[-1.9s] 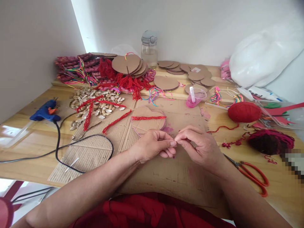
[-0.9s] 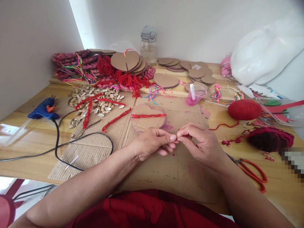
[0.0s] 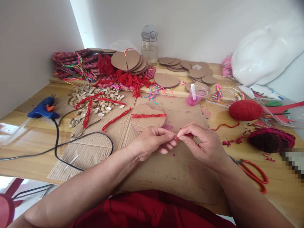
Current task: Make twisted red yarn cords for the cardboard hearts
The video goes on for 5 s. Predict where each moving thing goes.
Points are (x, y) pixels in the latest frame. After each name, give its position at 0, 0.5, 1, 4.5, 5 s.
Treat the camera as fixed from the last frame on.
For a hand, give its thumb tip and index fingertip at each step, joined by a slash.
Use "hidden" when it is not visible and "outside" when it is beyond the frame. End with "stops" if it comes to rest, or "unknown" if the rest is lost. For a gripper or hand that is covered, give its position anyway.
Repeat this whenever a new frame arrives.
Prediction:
red yarn strand: (176, 138) (176, 139) (178, 137) hidden (79, 129)
left hand: (179, 134)/(177, 141) (182, 141)/(176, 144) (179, 139)/(173, 142) unknown

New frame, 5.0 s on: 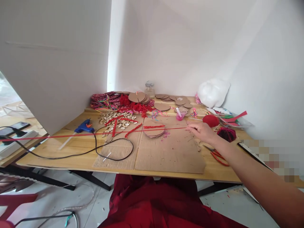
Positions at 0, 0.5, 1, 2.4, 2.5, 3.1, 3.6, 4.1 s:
red yarn strand: (116, 132) (109, 162) (110, 140) (128, 147) (129, 147) (143, 149) (139, 151) (139, 148)
right hand: (186, 127)/(186, 131) (178, 129)/(180, 124) (110, 140)/(111, 146) (134, 152)/(139, 161) (136, 153)/(142, 162) (142, 134)/(143, 142) (140, 152)/(140, 158) (141, 147)/(142, 155)

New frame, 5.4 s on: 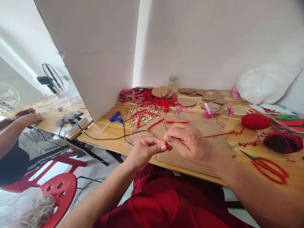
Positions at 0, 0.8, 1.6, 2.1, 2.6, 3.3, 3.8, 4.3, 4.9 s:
red yarn strand: (168, 144) (163, 141) (165, 138) (180, 143) (180, 136) (186, 132) (183, 132) (181, 132) (181, 138)
left hand: (168, 147)/(166, 146) (164, 136)/(162, 136) (160, 125)/(160, 128) (181, 144)/(181, 146) (180, 126)/(181, 130) (182, 122)/(184, 124) (177, 122)/(180, 123) (174, 125)/(173, 130) (170, 138)/(170, 141)
right hand: (168, 136)/(170, 144) (169, 147)/(174, 156) (169, 147)/(172, 154) (185, 137)/(185, 146) (189, 141)/(186, 146) (193, 143)/(197, 150) (194, 143)/(195, 150) (210, 139)/(205, 141) (213, 141)/(214, 147)

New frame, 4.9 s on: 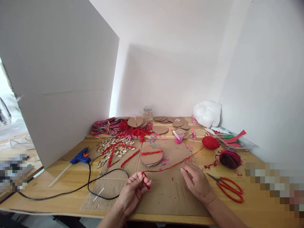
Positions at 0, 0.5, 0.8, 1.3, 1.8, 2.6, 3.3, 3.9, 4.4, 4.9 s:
red yarn strand: (154, 172) (154, 170) (151, 170) (149, 172) (148, 172) (148, 172) (148, 172) (148, 172) (149, 171) (151, 172)

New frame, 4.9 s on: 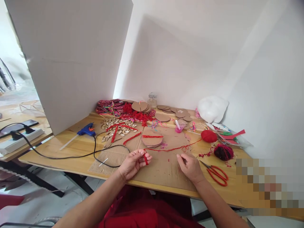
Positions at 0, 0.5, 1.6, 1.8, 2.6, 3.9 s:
red yarn strand: (151, 151) (152, 153) (158, 154) stops
red-handled scissors: (214, 173) (213, 171) (174, 170) (174, 171) (178, 174) (174, 170)
left hand: (145, 151)/(145, 154) (147, 152)/(146, 154) (161, 158)/(159, 162) (161, 158)/(159, 161) stops
right hand: (179, 155)/(183, 163) (209, 168)/(210, 168) (173, 166)/(171, 176) (173, 167)/(170, 176) (172, 177)/(181, 182) (166, 171)/(174, 176)

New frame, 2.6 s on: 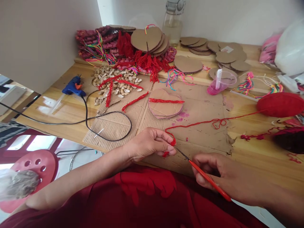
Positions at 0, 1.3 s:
red-handled scissors: (202, 173) (196, 166)
right hand: (190, 176)/(203, 181) (182, 166)/(194, 171)

